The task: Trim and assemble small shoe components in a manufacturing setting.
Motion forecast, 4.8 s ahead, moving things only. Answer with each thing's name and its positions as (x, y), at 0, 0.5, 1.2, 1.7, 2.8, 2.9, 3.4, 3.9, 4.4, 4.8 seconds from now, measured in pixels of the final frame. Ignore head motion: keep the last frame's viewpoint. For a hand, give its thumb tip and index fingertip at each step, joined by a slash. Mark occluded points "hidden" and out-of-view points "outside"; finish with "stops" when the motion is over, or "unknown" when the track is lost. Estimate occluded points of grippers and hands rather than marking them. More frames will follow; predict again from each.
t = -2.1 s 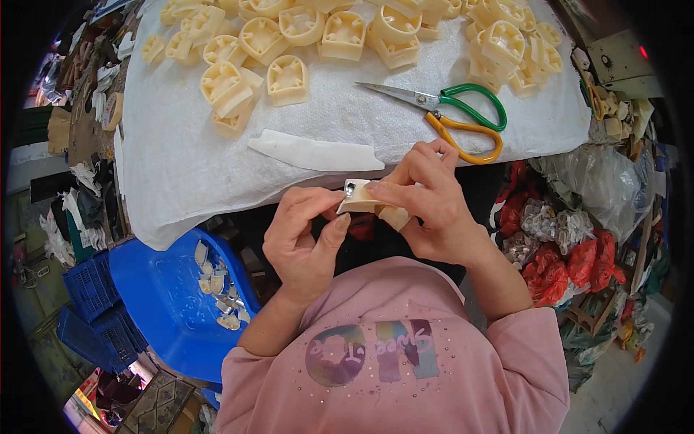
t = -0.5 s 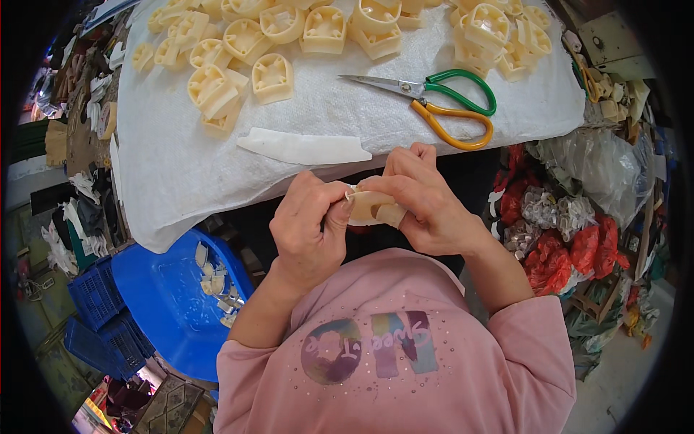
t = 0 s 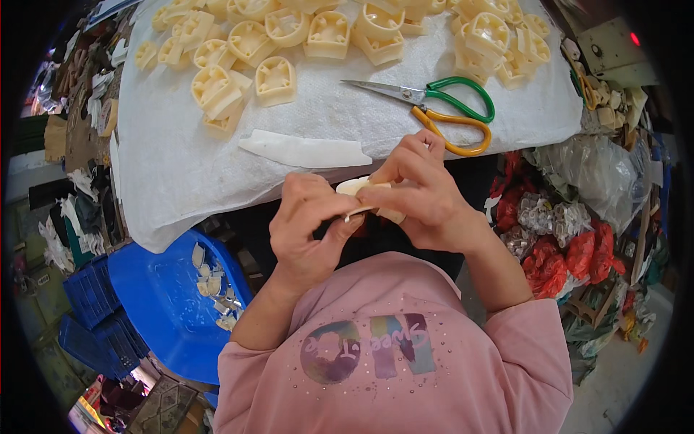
cream plastic shoe heel: (360, 193) (317, 176) (372, 207) (357, 198) (365, 198) (363, 195) (373, 206) (361, 189) (375, 199) (376, 196)
silver strip with white backing: (354, 212) (336, 139) (383, 186) (353, 178) (355, 183) (358, 180) (373, 181) (372, 177) (384, 174) (385, 171)
left hand: (366, 213)/(346, 203) (310, 201)/(310, 199) (368, 235)/(362, 234) (346, 213)/(346, 216) (349, 220)/(357, 214) (351, 212)/(353, 210) (360, 221)/(358, 222) (357, 209)/(344, 204) (363, 205)/(351, 200) (364, 202)/(353, 198)
right hand: (386, 207)/(361, 201) (392, 240)/(396, 168) (414, 197)/(387, 188) (439, 167)/(424, 151) (400, 188)/(374, 186) (407, 181)/(377, 176) (378, 219)/(358, 165) (393, 195)/(385, 171) (393, 193)/(384, 175) (402, 186)/(400, 170)

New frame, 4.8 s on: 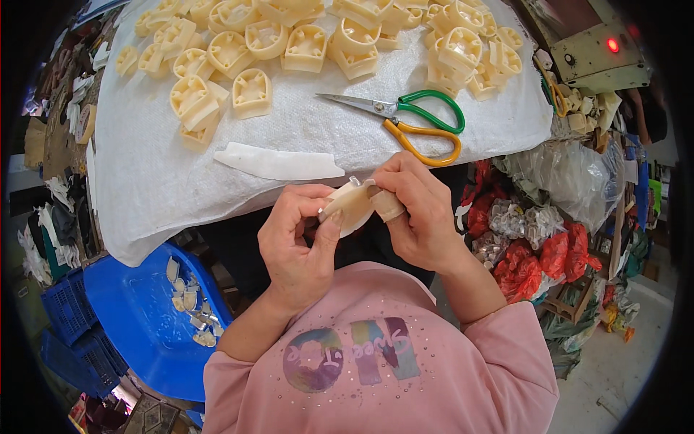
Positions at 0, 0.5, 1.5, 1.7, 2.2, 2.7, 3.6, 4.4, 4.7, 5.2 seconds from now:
cream plastic shoe heel: (349, 207) (347, 201) (356, 218) (358, 220) (355, 207) (333, 217) (344, 237) (318, 206) (326, 215) (319, 202)
silver strip with white backing: (357, 182) (356, 185) (328, 211) (326, 206) (351, 175) (312, 191) (328, 219) (316, 177) (322, 184) (296, 191)
left hand: (337, 213)/(326, 210) (341, 213)/(330, 210) (345, 214)/(335, 209) (344, 212)/(336, 207) (357, 239)/(355, 227) (318, 201)/(334, 160) (292, 201)/(318, 154) (279, 184)/(302, 151) (299, 189)/(316, 168) (315, 215)/(306, 157)
right hand: (373, 197)/(372, 182) (369, 199)/(369, 190) (361, 196)/(364, 190) (356, 184)/(364, 187) (372, 219)/(350, 159) (342, 238)/(349, 168) (333, 201)/(326, 207) (338, 217)/(318, 170) (335, 216)/(320, 179) (346, 202)/(318, 169)

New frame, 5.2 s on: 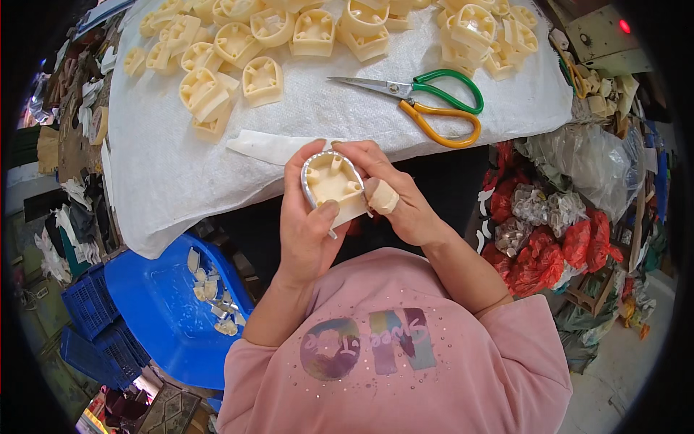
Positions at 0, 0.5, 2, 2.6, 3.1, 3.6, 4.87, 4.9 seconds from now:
cream plastic shoe heel: (334, 187) (336, 183) (359, 191) (352, 181) (374, 175) (320, 178) (191, 299) (197, 302)
silver strip with white backing: (309, 177) (312, 189) (356, 155) (371, 156) (366, 175) (325, 206) (190, 298) (195, 302)
left hand: (329, 200)/(319, 142) (252, 174)/(326, 134) (373, 198)/(344, 160) (361, 186)/(338, 149) (371, 219)/(376, 163) (318, 215)/(314, 134) (201, 287)/(188, 294) (205, 294)/(195, 301)
right hand: (361, 186)/(332, 153) (367, 172)/(340, 151) (374, 153)/(358, 147) (354, 180)/(351, 130) (376, 183)/(358, 137) (388, 170)/(370, 131) (325, 171)/(315, 150) (315, 176)/(305, 155)

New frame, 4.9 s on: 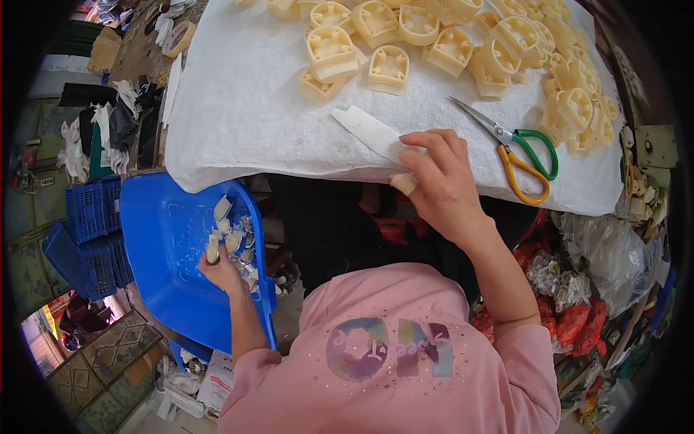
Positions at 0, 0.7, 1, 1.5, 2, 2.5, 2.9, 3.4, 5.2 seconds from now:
cream plastic shoe heel: (213, 250) (244, 258) stops
silver strip with white backing: (377, 135) (347, 157) (316, 135) (332, 119) (362, 144) (376, 168) (374, 173) (373, 177) (410, 182)
cream plastic shoe heel: (332, 51) (332, 51) (332, 51) (381, 6) (456, 165) (447, 212) (448, 207) (437, 195) (434, 195)
left hand: (224, 244)/(210, 248) (356, 161)/(384, 145) (299, 128)/(326, 110) (330, 113)/(335, 91) (347, 138)/(380, 117) (390, 169)/(424, 143) (394, 174)/(430, 149) (390, 176)/(424, 153) (407, 200)/(407, 179)
right hand: (404, 179)/(406, 156) (387, 189)/(388, 173) (395, 79)/(362, 46) (394, 34)/(385, 2) (444, 183)/(495, 120) (440, 204)/(467, 202) (440, 207)/(468, 198) (437, 194)/(455, 182) (439, 217)/(433, 202)

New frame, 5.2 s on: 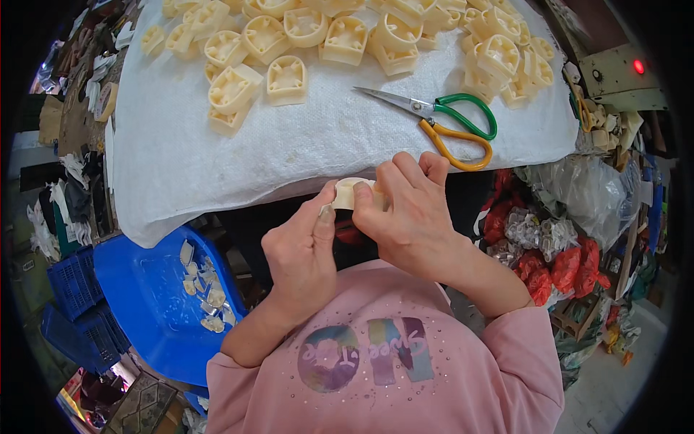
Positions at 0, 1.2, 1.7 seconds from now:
silver strip with white backing: (338, 184) (332, 224) (338, 209)
cream plastic shoe heel: (356, 194) (349, 219) (353, 205)
left hand: (329, 207)/(329, 184) (335, 222)/(365, 198) (320, 215)/(316, 162)
right hand: (372, 214)/(358, 201) (377, 234)/(359, 219) (370, 220)/(358, 203)

